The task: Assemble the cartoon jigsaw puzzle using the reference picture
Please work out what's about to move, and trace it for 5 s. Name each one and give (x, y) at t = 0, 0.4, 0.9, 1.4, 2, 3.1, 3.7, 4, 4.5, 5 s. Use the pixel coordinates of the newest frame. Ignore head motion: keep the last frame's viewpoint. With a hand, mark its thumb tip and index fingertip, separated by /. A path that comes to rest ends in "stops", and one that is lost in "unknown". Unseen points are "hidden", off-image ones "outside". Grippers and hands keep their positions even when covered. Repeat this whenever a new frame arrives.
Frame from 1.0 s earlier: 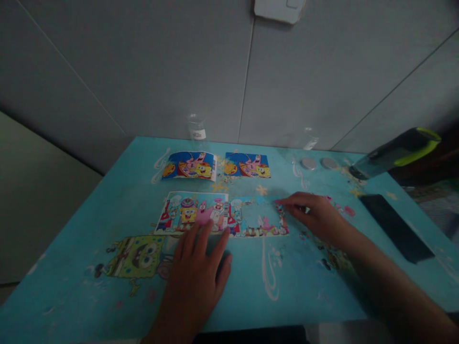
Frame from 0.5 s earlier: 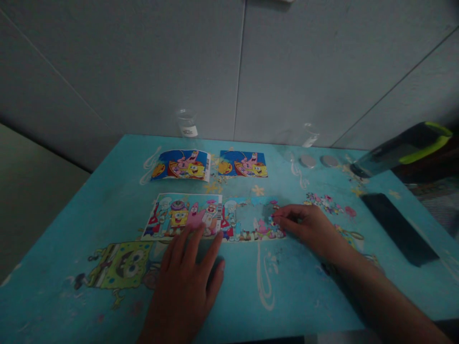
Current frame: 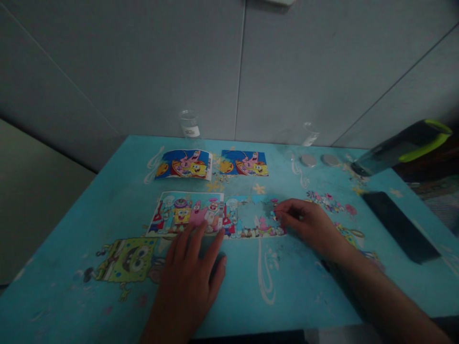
white and blue jigsaw piece: (275, 213) (284, 202) (272, 204) (273, 204) (271, 204) (276, 208) stops
right hand: (278, 214)/(276, 215) (290, 201)/(286, 201) (279, 204)/(275, 202) (279, 208)/(273, 204) (279, 208)/(270, 204) (284, 220)/(276, 207) (279, 218)/(272, 207) (330, 189)/(323, 187) (320, 203)/(317, 203) (316, 197)/(315, 197)

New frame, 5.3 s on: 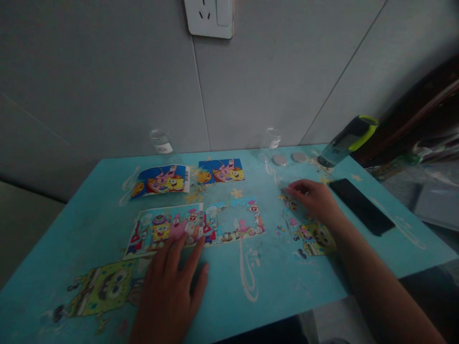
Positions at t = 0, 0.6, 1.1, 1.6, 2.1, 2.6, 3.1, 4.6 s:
pink jigsaw piece: (286, 190) (254, 209) (256, 215) (256, 218) (259, 216) (271, 206) (271, 206) hidden
pink jigsaw piece with red mouth: hidden hidden hidden hidden hidden hidden (309, 192) (245, 214)
right hand: (287, 191)/(288, 190) (259, 214)/(253, 212) (257, 220)/(254, 214) (258, 220)/(257, 218) (262, 213)/(262, 215) (281, 201)/(277, 202) (311, 191)/(310, 191) (248, 214)/(246, 218)

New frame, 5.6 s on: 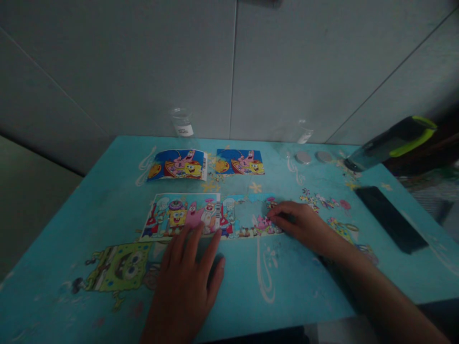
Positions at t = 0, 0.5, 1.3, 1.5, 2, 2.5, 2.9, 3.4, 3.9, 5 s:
pink jigsaw piece with red mouth: (267, 217) (267, 217) (263, 210) (260, 209) (258, 211) (259, 211) (258, 211) stops
right hand: (274, 217)/(269, 221) (274, 218)/(268, 221) (269, 211)/(266, 212) (265, 209)/(262, 211) (264, 209)/(262, 211) (265, 210)/(261, 210) (264, 209)/(260, 210) (264, 210)/(260, 210) (264, 210)/(260, 210) (267, 230)/(263, 225)

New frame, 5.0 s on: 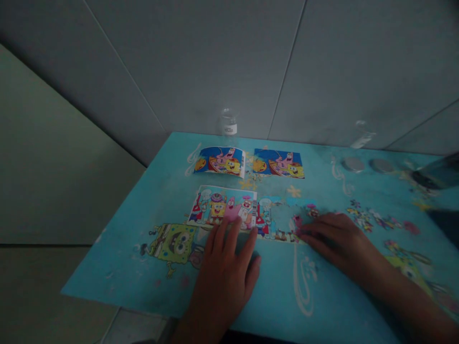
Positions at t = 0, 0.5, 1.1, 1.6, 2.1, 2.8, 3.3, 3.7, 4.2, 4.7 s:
jigsaw piece with cartoon eyes: hidden hidden hidden hidden hidden (394, 219) (301, 207) (297, 206) (295, 208) (295, 210)
right hand: (307, 238)/(301, 232) (303, 241)/(297, 224) (301, 241)/(296, 224) (313, 238)/(302, 231) (425, 221)/(419, 219) (401, 223)/(399, 218) (305, 207)/(301, 207) (301, 208)/(297, 209) (300, 209)/(295, 205) (301, 220)/(293, 214)

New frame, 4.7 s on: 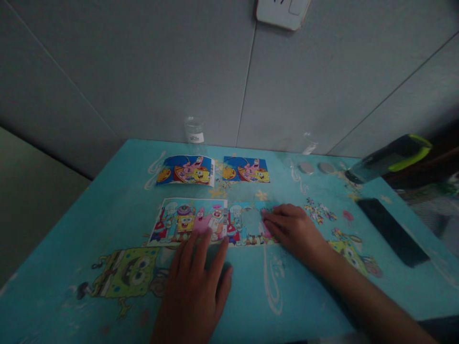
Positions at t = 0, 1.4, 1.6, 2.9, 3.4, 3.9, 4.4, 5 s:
pink jigsaw piece: (297, 213) (297, 213) (297, 213) (299, 214) (296, 218) (278, 218) (271, 220) (270, 221)
right hand: (269, 222)/(261, 217) (317, 207)/(306, 199) (339, 205)/(329, 198) (301, 218)/(299, 214) (303, 219)/(298, 220) (284, 217)/(279, 221) (277, 219)/(272, 220) (275, 226)/(268, 223)

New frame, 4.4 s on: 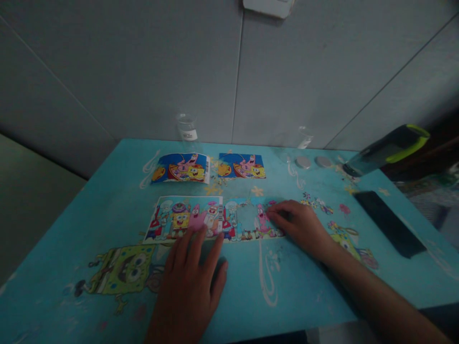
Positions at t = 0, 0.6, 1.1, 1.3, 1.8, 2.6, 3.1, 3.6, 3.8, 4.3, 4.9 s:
light blue jigsaw piece: hidden hidden hidden hidden hidden (305, 217) (297, 210) (267, 206) stops
right hand: (273, 214)/(268, 215) (270, 221)/(264, 218) (280, 218)/(273, 216) (307, 203)/(301, 202) (355, 188)/(349, 186) (307, 222)/(307, 218) (303, 212)/(298, 212) (272, 205)/(268, 205) (273, 205)/(268, 206) (271, 205)/(266, 206) (269, 221)/(260, 212)

